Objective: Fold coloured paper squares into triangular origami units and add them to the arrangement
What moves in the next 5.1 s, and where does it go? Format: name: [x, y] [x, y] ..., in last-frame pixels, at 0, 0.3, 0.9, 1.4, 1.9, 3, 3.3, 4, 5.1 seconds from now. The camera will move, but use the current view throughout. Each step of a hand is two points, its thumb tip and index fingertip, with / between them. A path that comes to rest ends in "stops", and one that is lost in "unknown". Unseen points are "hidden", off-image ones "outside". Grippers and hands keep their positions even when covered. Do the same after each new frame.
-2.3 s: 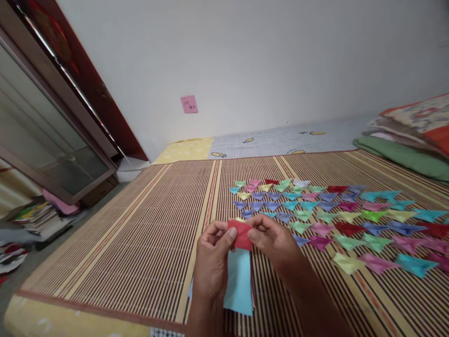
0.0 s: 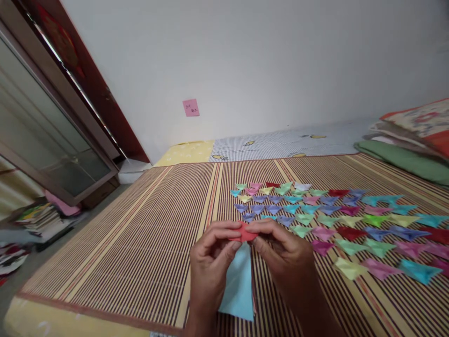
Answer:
red folded origami paper: [244, 234] [242, 233] [237, 232] [238, 230] [239, 233] [239, 236] [242, 240] [245, 237] [234, 233]
left hand: [239, 238]/[241, 236] [234, 235]/[241, 239] [234, 234]/[235, 232] [234, 233]/[237, 227] [233, 234]/[238, 230] [234, 234]/[234, 231] [241, 235]/[236, 231] [244, 234]/[243, 238] [234, 232]/[233, 243]
right hand: [253, 235]/[244, 234] [247, 237]/[244, 236] [245, 236]/[248, 246] [246, 236]/[248, 245] [246, 236]/[248, 247] [243, 236]/[242, 227] [245, 233]/[241, 237] [254, 229]/[249, 234] [244, 236]/[246, 250]

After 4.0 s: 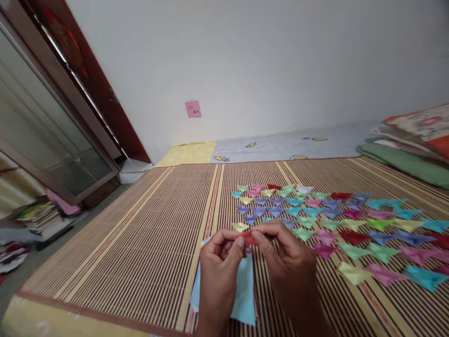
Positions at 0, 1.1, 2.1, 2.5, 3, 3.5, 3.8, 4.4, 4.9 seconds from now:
red folded origami paper: [248, 239] [236, 235] [244, 233] [249, 244] [250, 243] [249, 246] [246, 243] [243, 241] [237, 233]
left hand: [247, 236]/[245, 240] [236, 234]/[235, 245] [238, 232]/[241, 246] [246, 237]/[251, 251] [252, 239]/[251, 253] [241, 232]/[245, 251] [240, 232]/[241, 247] [242, 233]/[243, 239] [236, 232]/[228, 225]
right hand: [257, 231]/[252, 236] [247, 238]/[248, 252] [247, 235]/[246, 250] [250, 233]/[249, 245] [251, 229]/[249, 238] [248, 233]/[248, 245] [251, 226]/[249, 247] [249, 231]/[241, 232] [241, 243]/[232, 229]

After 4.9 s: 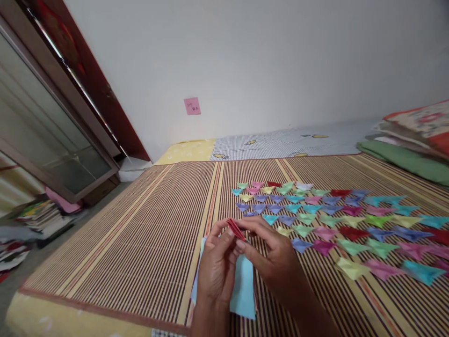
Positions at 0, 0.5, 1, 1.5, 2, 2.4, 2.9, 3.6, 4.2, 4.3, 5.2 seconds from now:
red folded origami paper: [236, 230] [237, 230] [241, 233] [238, 229] [243, 235] [244, 235] [243, 236] [242, 232] [244, 241] [246, 242] [252, 246]
left hand: [236, 229]/[228, 222] [235, 224]/[234, 228] [237, 229]/[238, 233] [242, 232]/[238, 224] [243, 239]/[249, 223] [242, 239]/[234, 218] [242, 238]/[251, 232] [244, 234]/[252, 233] [255, 242]/[260, 259] [260, 242]/[264, 260] [251, 236]/[262, 259]
right hand: [241, 240]/[232, 226] [244, 234]/[236, 237] [246, 233]/[245, 245] [249, 234]/[243, 241] [249, 237]/[240, 239] [254, 235]/[244, 232] [250, 234]/[244, 225] [250, 230]/[246, 232] [250, 230]/[247, 235] [252, 230]/[251, 239] [249, 229]/[253, 244]

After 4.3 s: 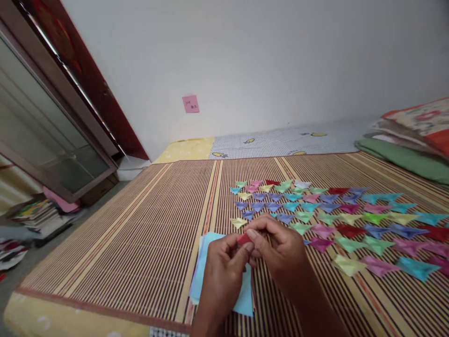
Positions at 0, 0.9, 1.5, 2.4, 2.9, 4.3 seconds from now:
red folded origami paper: [243, 241] [250, 244] [246, 239] [238, 232] [238, 235] [235, 232]
left hand: [257, 240]/[261, 258] [249, 234]/[259, 256] [247, 247]/[246, 235] [234, 236]/[236, 234] [237, 233]/[238, 237] [237, 232]/[229, 217]
right hand: [250, 228]/[248, 237] [247, 228]/[251, 242] [250, 223]/[252, 230] [245, 236]/[242, 239] [245, 234]/[243, 245] [241, 230]/[242, 237]

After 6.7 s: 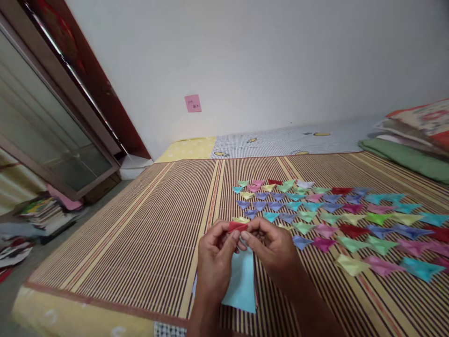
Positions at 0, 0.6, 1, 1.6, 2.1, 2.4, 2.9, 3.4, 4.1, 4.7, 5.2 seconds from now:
left hand: [241, 229]/[245, 232] [238, 229]/[241, 233] [240, 232]/[242, 235] [242, 234]/[243, 225] [236, 235]/[232, 222] [234, 231]/[237, 230] [237, 229]/[235, 233] [239, 229]/[232, 224] [245, 230]/[243, 239] [240, 229]/[239, 238] [229, 224]/[233, 228]
right hand: [244, 231]/[246, 239] [244, 231]/[241, 233] [243, 230]/[241, 234] [248, 229]/[241, 232] [242, 233]/[234, 232] [241, 234]/[240, 236] [244, 231]/[246, 239] [241, 230]/[240, 234] [243, 229]/[247, 242] [240, 233]/[243, 247] [247, 229]/[243, 227]

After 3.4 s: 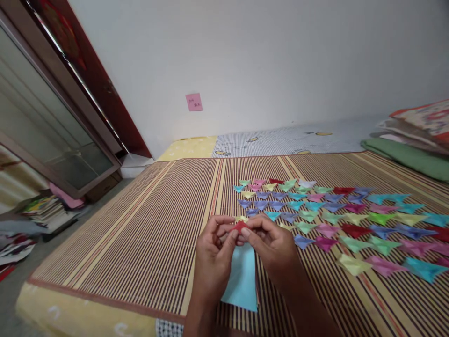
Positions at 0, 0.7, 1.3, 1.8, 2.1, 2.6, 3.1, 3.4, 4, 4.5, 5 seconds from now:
red folded origami paper: [239, 227] [242, 227] [237, 229] [234, 223] [238, 226] [239, 229] [254, 258] outside hidden hidden hidden
left hand: [241, 228]/[234, 222] [247, 229]/[245, 238] [242, 228]/[241, 237] [231, 223]/[235, 227] [234, 226]/[239, 229] [240, 228]/[243, 233] [255, 260]/[258, 244] outside unknown
right hand: [243, 229]/[241, 233] [245, 228]/[249, 240] [242, 232]/[244, 246] [249, 228]/[245, 226] [246, 230]/[244, 227] [246, 230]/[246, 232] [266, 262]/[264, 261] outside unknown

